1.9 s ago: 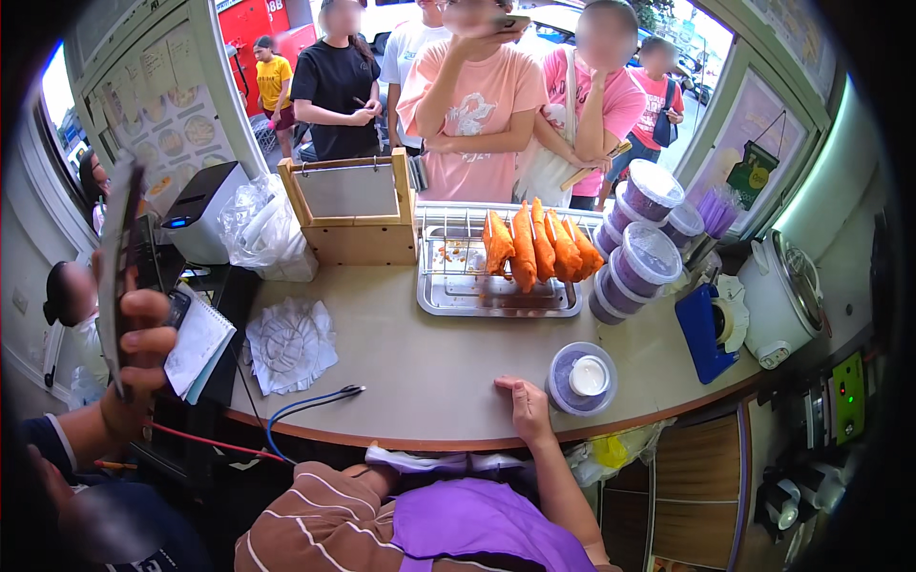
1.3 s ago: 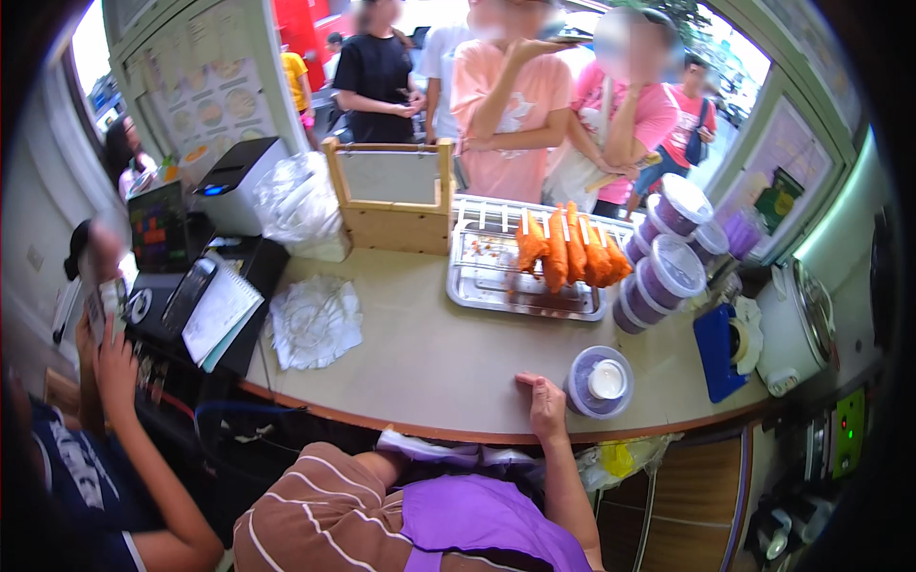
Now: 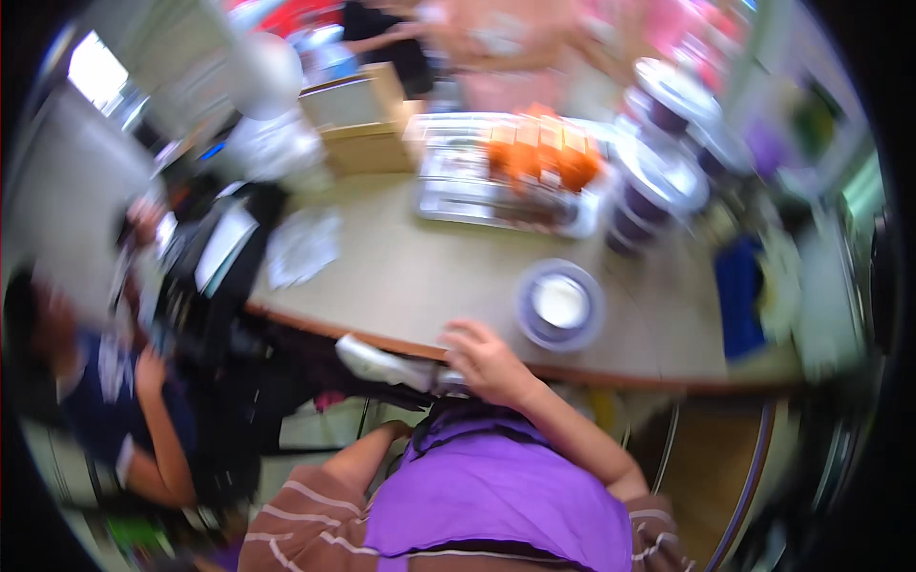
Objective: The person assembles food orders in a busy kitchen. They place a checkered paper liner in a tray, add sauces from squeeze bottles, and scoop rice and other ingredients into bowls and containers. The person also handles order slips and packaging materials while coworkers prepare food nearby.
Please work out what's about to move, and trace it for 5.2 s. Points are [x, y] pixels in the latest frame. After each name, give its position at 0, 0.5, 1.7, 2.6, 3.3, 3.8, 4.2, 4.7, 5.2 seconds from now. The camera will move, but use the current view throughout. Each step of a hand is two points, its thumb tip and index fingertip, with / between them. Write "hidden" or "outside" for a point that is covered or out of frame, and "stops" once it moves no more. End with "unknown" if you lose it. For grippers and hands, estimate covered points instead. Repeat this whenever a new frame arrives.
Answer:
cream plastic chair: hidden [536, 553] [477, 534] [428, 514] hidden hidden hidden hidden hidden
left hand: [431, 415]/[433, 421] [454, 414]/[454, 406] [680, 454]/[677, 450] [683, 476]/[681, 474] [629, 518]/[629, 512] [642, 524]/[640, 519] unknown
right hand: [458, 357]/[451, 341] [531, 538]/[536, 536] [432, 490]/[419, 489] [420, 478]/[413, 475] outside outside unknown

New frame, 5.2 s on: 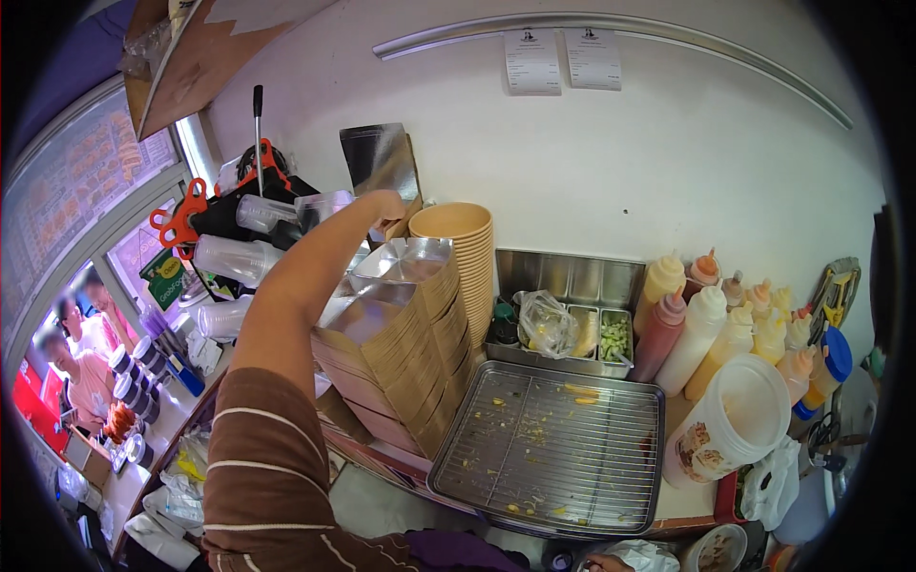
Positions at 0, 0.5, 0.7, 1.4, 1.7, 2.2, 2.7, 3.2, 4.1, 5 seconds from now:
foil-lined kraft takeout box: [386, 172] [441, 142] [584, 306] [588, 417] stops
purple checkered paper liner: hidden hidden hidden hidden hidden hidden hidden [513, 567] [565, 456] [591, 422]
left hand: [401, 215]/[401, 220] [475, 141]/[480, 134] [646, 346]/[650, 330] [526, 561]/[531, 556] [539, 515]/[545, 509] [561, 502]/[563, 493] [542, 512]/[541, 510] outside [523, 450]/[533, 432] [546, 410]/[553, 414]
right hand: [594, 567]/[592, 560] outside/[574, 563] outside/[558, 568] outside outside outside outside outside [630, 476]/[671, 439] [694, 446]/[647, 441]

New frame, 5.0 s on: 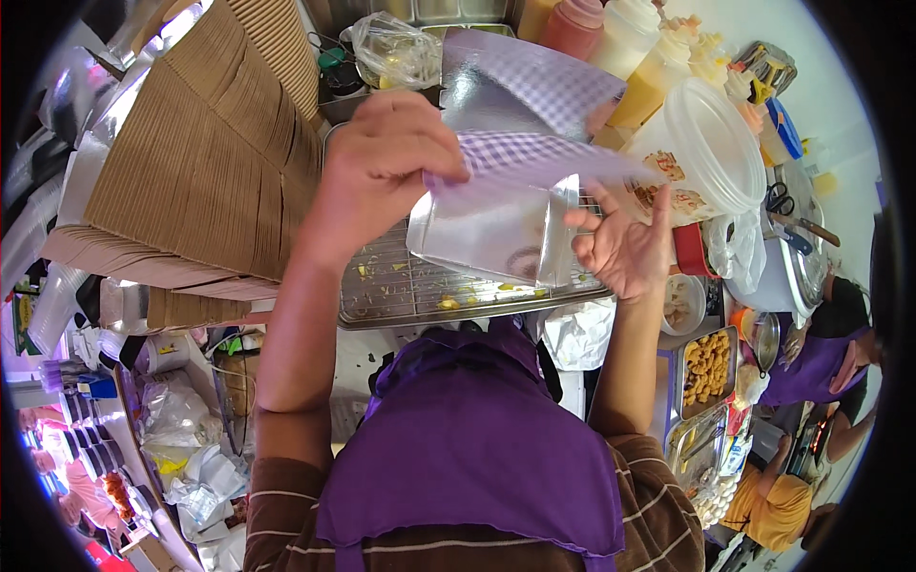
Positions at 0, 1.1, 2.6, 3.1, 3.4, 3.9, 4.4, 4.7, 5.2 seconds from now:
purple checkered paper liner: [530, 160] [483, 216] stops
white plastic tub with printed label: [693, 157] [693, 157] [743, 352] [643, 417] [653, 326] [631, 312] stops
left hand: [441, 161]/[457, 162] [460, 216]/[469, 211] [454, 320]/[491, 269] [526, 402]/[567, 361] [606, 361]/[611, 336] [594, 319]/[591, 297] [579, 325]/[569, 312] [552, 369]/[551, 352] [437, 236]/[469, 199]
right hand: [663, 186]/[597, 179] [500, 255]/[499, 203] [783, 423]/[778, 367] [621, 448]/[645, 430] [627, 354]/[654, 347] [611, 335]/[629, 335] [613, 357]/[620, 364] [587, 372]/[593, 360] [514, 237]/[498, 194]

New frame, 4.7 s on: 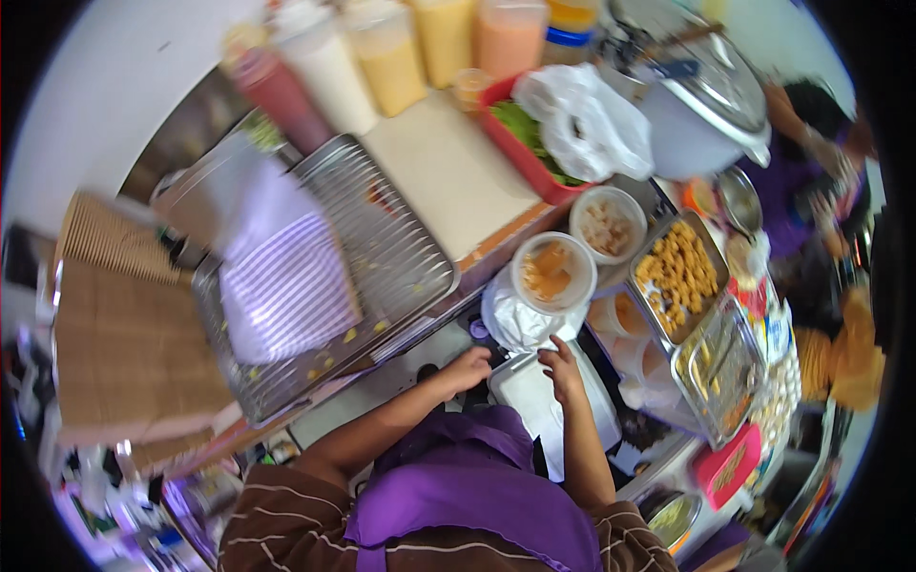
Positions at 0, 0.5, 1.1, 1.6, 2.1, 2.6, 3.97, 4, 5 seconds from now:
purple checkered paper liner: [289, 286] [298, 286] [297, 304] hidden hidden hidden hidden hidden hidden
yellow and clear plastic bag: outside outside outside outside [248, 552] [236, 542] stops
crumpled clear plastic bag: hidden hidden hidden hidden hidden outside [245, 561] [246, 561] outside
left hand: [493, 371]/[492, 352] [284, 318]/[291, 275] [295, 361]/[279, 339] [239, 544]/[232, 542] [239, 548]/[250, 561] [245, 562]/[245, 564] [245, 564]/[243, 566] [246, 565]/[244, 567] outside
right hand: [543, 353]/[551, 336] [327, 290]/[296, 262] [346, 293]/[301, 258] [292, 470]/[275, 446] [252, 495]/[239, 484] [251, 511]/[237, 494] [234, 547]/[233, 552] stops

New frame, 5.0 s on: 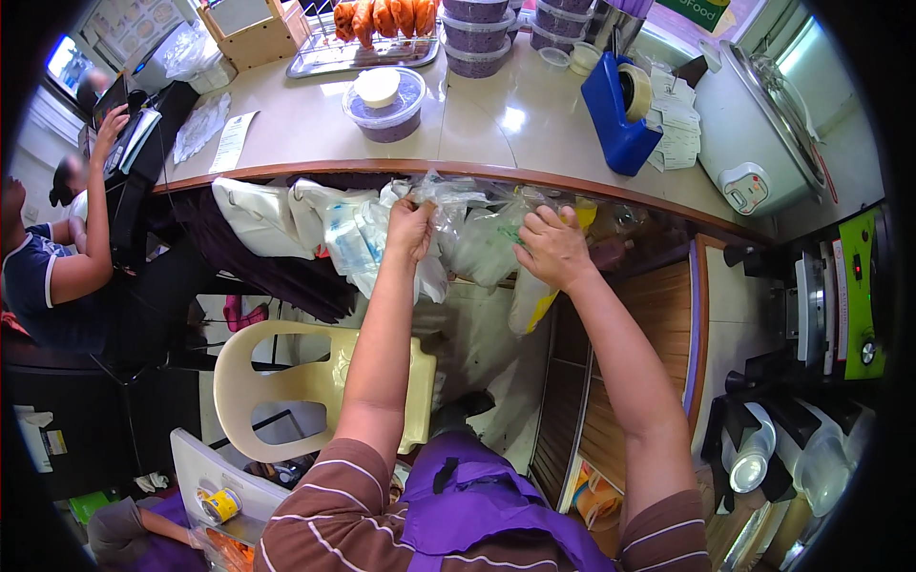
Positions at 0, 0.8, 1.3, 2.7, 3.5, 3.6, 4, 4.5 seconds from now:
yellow and clear plastic bag: [544, 286] [538, 277] [554, 258] [546, 275] [556, 253] [559, 230] stops
crumpled clear plastic bag: [447, 207] [462, 193] [424, 193] [468, 198] [456, 200] stops
green-printed bag of sauce cups: [490, 246] [490, 246] [490, 246] [490, 246] [518, 258] [522, 254] [504, 297] [524, 276]
left hand: [433, 199]/[433, 191] [445, 215]/[455, 191] [397, 218]/[406, 195] [479, 216]/[481, 214] [521, 242]/[511, 236] [514, 243]/[507, 239] [496, 225]/[505, 220] [503, 245]/[512, 232]
right hand: [524, 243]/[525, 237] [518, 229]/[512, 228] [513, 219]/[507, 200] [536, 255]/[527, 245] [560, 244]/[562, 227] [562, 246]/[561, 234] [536, 251]/[540, 234] [530, 260]/[518, 232]

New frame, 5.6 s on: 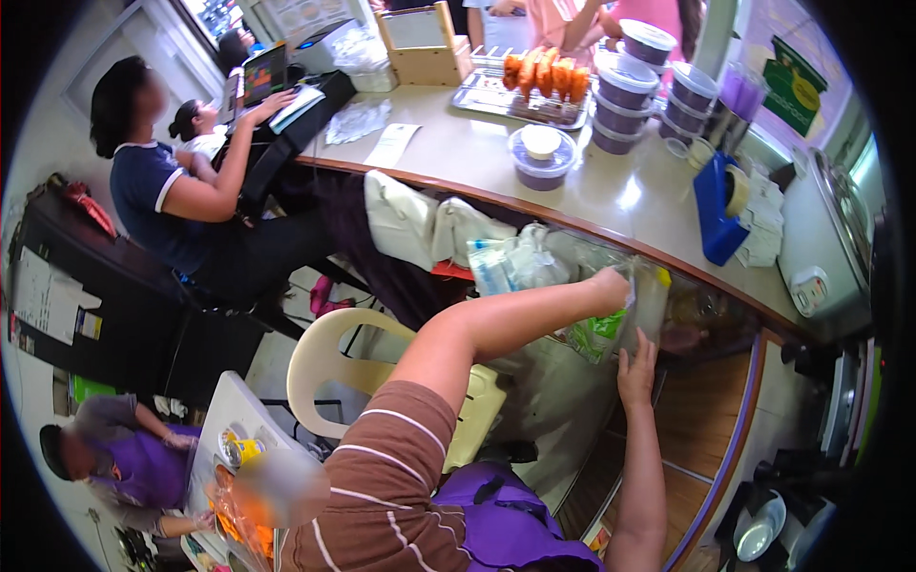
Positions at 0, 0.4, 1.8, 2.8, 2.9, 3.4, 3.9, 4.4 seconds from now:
small clear sauce cup with lid: hidden hidden [654, 412] outside outside hidden hidden hidden
left hand: [604, 307]/[607, 303] [620, 296]/[621, 287] [388, 126]/[383, 114] unknown
right hand: [622, 353]/[639, 328] [608, 339]/[628, 324] [675, 404]/[657, 395] outside outside outside stops

